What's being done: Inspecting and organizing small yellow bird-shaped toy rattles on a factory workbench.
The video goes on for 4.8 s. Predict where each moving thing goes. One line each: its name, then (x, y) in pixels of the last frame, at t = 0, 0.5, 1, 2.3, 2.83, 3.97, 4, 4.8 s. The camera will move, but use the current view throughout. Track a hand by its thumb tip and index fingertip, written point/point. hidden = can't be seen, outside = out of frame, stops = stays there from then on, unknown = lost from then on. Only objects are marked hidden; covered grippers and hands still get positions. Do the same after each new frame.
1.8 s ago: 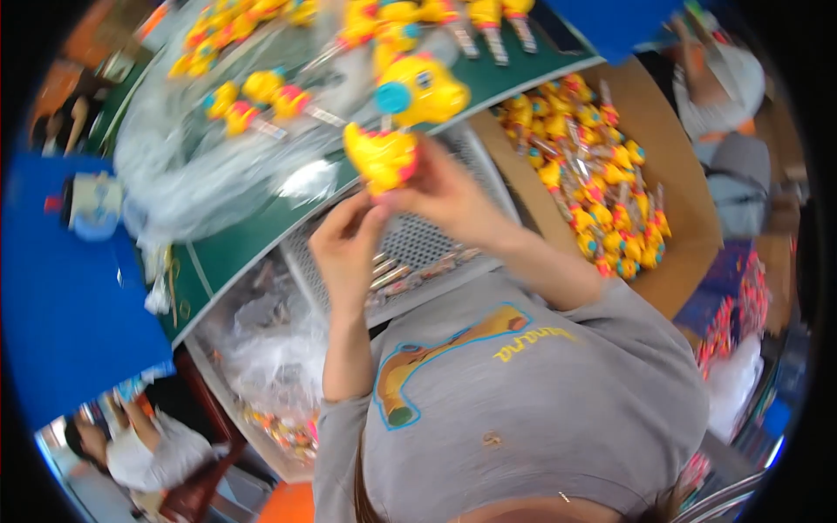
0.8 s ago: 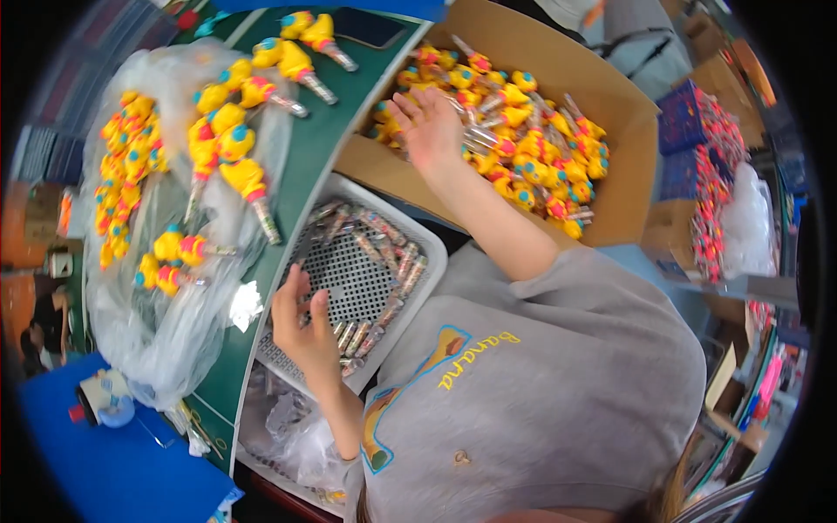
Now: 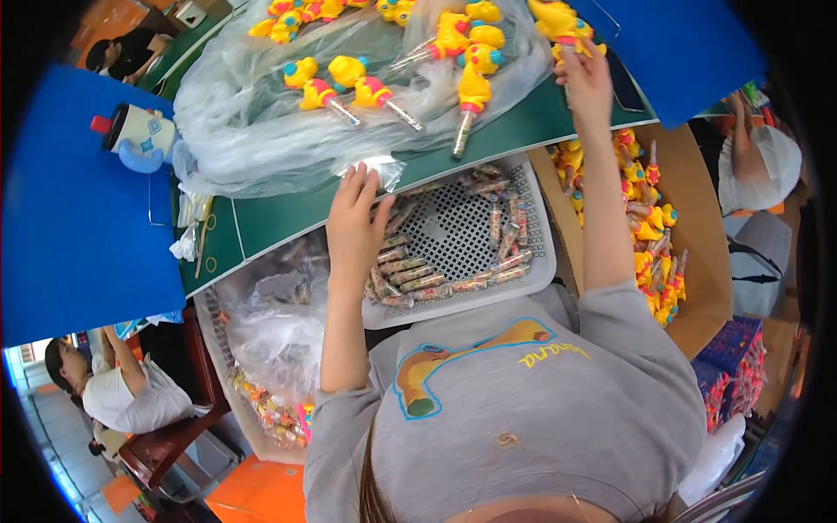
yellow toy rattle with clear candy tube: (565, 37) (546, 100) (534, 132) (495, 209) (563, 154) (503, 158) (500, 160) (469, 178)
left hand: (383, 197)/(375, 175) (374, 192)/(372, 189) (355, 178)/(352, 170) (457, 255)/(454, 254) (447, 244)/(447, 233) (457, 257)/(454, 228) (457, 257)/(456, 229) (449, 244)/(438, 212)
right hand: (562, 55)/(576, 41) (530, 123)/(544, 80) (515, 162)/(527, 105) (467, 244)/(468, 169) (602, 160)/(550, 110) (513, 165)/(493, 117) (509, 168)/(490, 120) (461, 189)/(456, 152)

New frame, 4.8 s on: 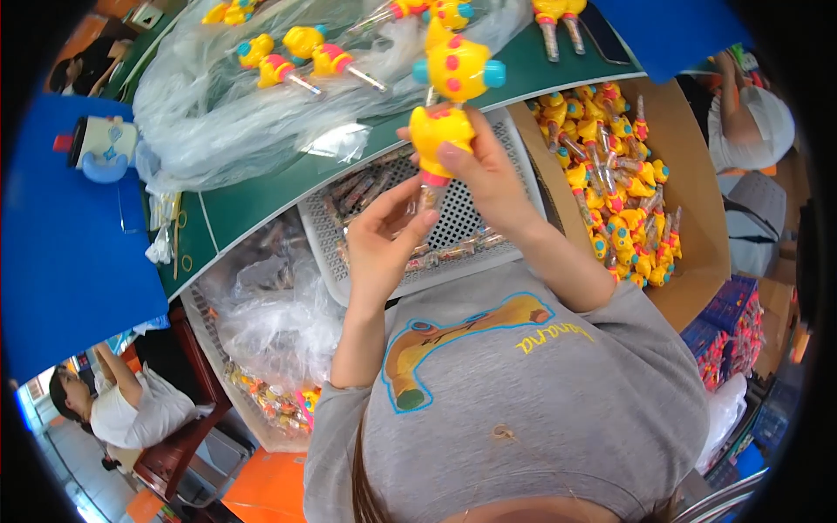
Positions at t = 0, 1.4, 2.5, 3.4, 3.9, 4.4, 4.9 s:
yellow toy rattle with clear candy tube: (441, 42) (441, 42) (521, 47) (510, 104) (493, 156) (491, 154) (490, 148)
left hand: (427, 211)/(413, 178) (417, 195)/(417, 175) (353, 171)/(347, 164) (372, 163)/(368, 162) (422, 196)/(424, 183) (423, 199)/(420, 185) (396, 188)/(405, 182)
right hand: (434, 149)/(426, 111) (557, 42)/(551, 37) (535, 46)/(507, 43) (545, 113)/(489, 70) (517, 181)/(471, 108) (512, 182)/(467, 111) (519, 163)/(460, 112)

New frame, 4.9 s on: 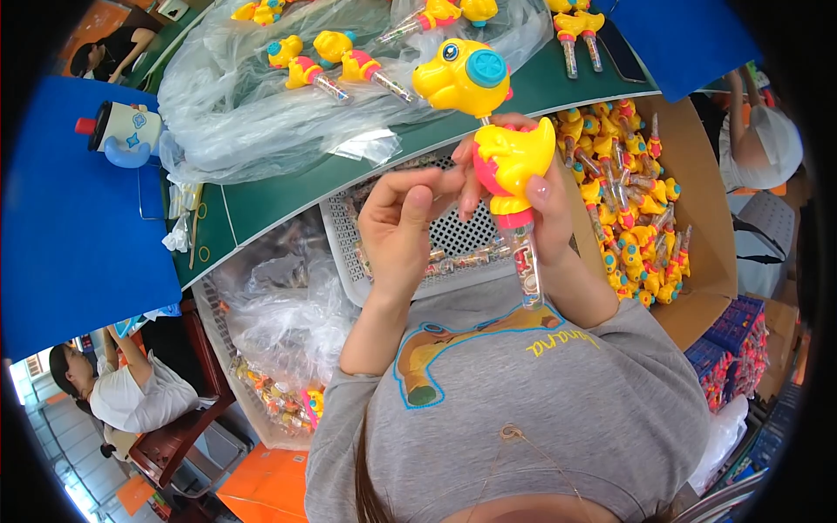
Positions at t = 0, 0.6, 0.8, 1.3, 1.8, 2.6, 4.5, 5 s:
yellow toy rattle with clear candy tube: (513, 160) (518, 155) (508, 162) (580, 94) (573, 95) (536, 80) (667, 197) hidden
left hand: (422, 192)/(430, 188) (458, 202)/(446, 182) (450, 202)/(444, 194) (471, 218)/(464, 207) (459, 216)/(454, 190) (463, 222)/(452, 192) (499, 201)/(501, 160) (483, 212)/(486, 177)
right hand: (538, 175)/(485, 124) (544, 165)/(494, 116) (537, 174)/(492, 120) (606, 106)/(586, 55) (572, 100)/(582, 64) (534, 82)/(540, 46) (656, 175)/(656, 175) (674, 161)/(676, 155)

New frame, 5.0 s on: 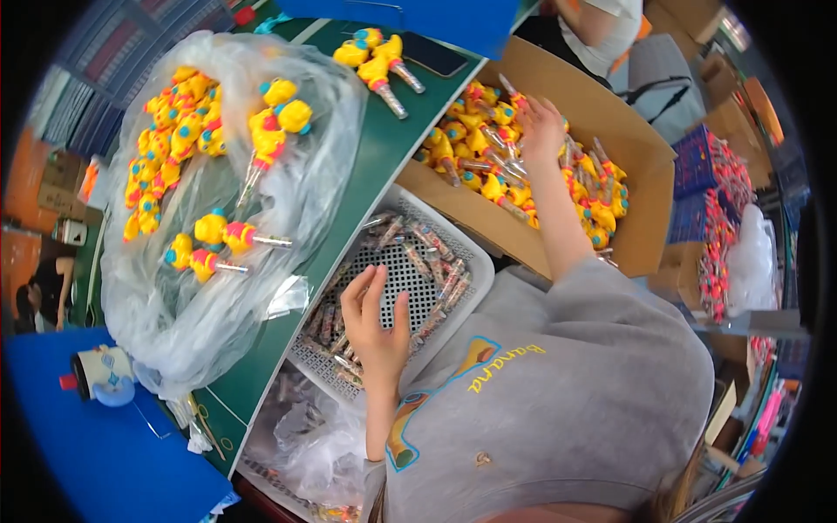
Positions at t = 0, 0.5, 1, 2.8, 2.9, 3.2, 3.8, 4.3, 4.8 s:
yellow toy rattle with clear candy tube: (374, 72) (379, 53) (466, 88) (415, 318) (414, 316) (417, 312) (412, 312) (413, 342) (413, 313)
left hand: (401, 294)/(383, 268) (437, 350)/(428, 342) (467, 358)/(458, 351) (397, 356)/(390, 343) (397, 355)/(391, 343) (382, 357)/(391, 359) (380, 358)/(382, 335) (401, 357)/(403, 356) (405, 354)/(401, 357)
right hand: (538, 105)/(536, 98) (384, 77)/(391, 44) (456, 129)/(450, 85) (410, 349)/(396, 317) (409, 346)/(396, 314) (415, 343)/(403, 308) (416, 343)/(400, 312) (419, 367)/(400, 340) (427, 327)/(401, 297)

